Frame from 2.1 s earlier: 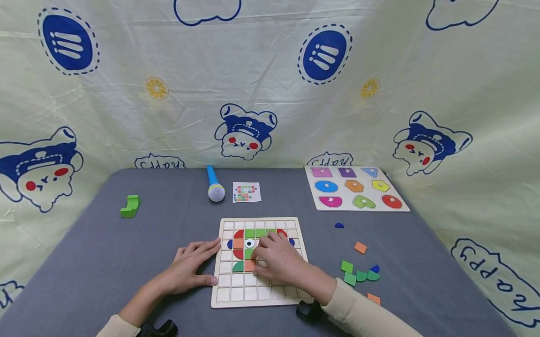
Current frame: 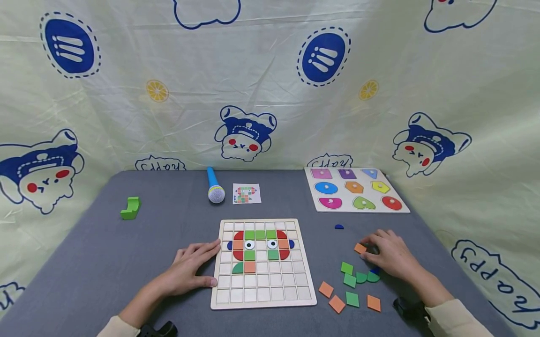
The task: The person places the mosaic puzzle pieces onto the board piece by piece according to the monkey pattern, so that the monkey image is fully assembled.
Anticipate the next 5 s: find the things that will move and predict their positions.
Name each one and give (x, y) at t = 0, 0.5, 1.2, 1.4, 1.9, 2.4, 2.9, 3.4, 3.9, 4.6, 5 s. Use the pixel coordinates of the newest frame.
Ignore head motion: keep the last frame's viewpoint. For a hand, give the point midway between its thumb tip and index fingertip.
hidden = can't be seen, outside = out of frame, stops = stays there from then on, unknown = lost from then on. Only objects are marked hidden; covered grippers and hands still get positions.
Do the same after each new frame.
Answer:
orange square tile: (360, 249) (360, 247) (345, 244) (329, 247) (286, 261) (265, 266) stops
right hand: (369, 248) (371, 249) (357, 246) (340, 250) (298, 262) (278, 263) (275, 264) (276, 265) (290, 260) (334, 262) (346, 266)

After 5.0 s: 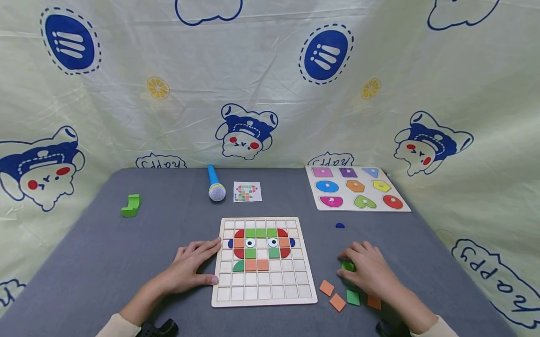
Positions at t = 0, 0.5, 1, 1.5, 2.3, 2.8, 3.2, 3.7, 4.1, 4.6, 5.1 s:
light green square tile: (348, 266) (348, 266) (348, 266) (330, 261) (254, 274) (240, 277) stops
right hand: (346, 265) (354, 269) (357, 269) (340, 262) (267, 272) (255, 274) (251, 276) (250, 276) (259, 272) (300, 265) (345, 268)

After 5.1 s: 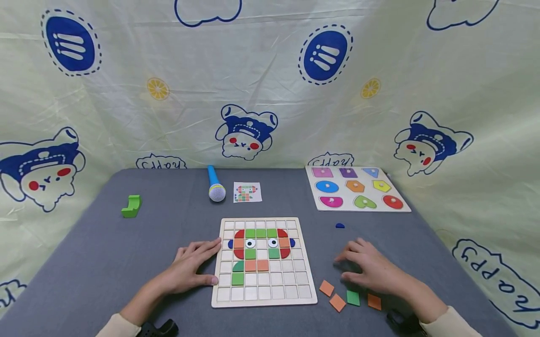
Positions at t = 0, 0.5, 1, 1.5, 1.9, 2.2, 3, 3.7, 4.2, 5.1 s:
dark green square tile: (361, 282) (361, 282) (362, 282) (362, 281) (362, 282) (358, 279) (350, 276) (282, 271) (254, 276) (250, 278)
right hand: (345, 268) (368, 277) (368, 277) (368, 276) (366, 277) (366, 277) (359, 276) (294, 270) (267, 274) (263, 275)

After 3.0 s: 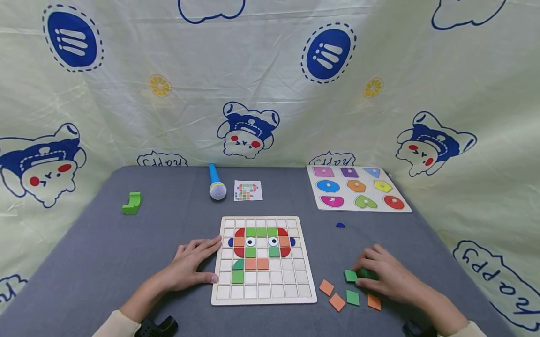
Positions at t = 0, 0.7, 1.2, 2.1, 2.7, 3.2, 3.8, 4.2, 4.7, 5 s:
dark green square tile: (350, 276) (283, 270) (254, 275) (250, 277) stops
right hand: (359, 276) (294, 270) (267, 273) (263, 274) (290, 266) (325, 276) (332, 285) (341, 285) stops

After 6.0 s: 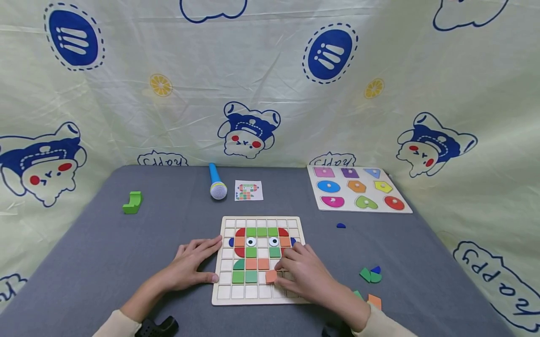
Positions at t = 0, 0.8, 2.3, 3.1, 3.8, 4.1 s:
green quarter-circle tile: (365, 274) (365, 274) (365, 274) (365, 273) (347, 271) (315, 272)
right hand: (284, 275) (278, 273) (360, 270) (371, 274) (354, 272) (322, 273)

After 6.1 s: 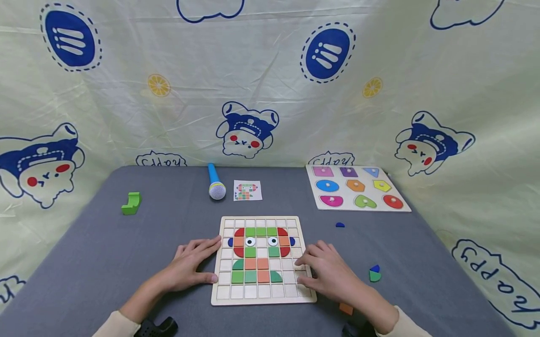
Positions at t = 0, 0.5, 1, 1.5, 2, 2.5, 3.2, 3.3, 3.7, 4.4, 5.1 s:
orange square tile: (346, 308) (346, 308) (346, 306) (342, 303) (336, 300) (309, 292) (249, 289) (246, 288) (239, 290) stops
right hand: (305, 273) (341, 286) (349, 301) (347, 300) (344, 298) (317, 291) (261, 286) (258, 285) (252, 286) (250, 289) (262, 287)

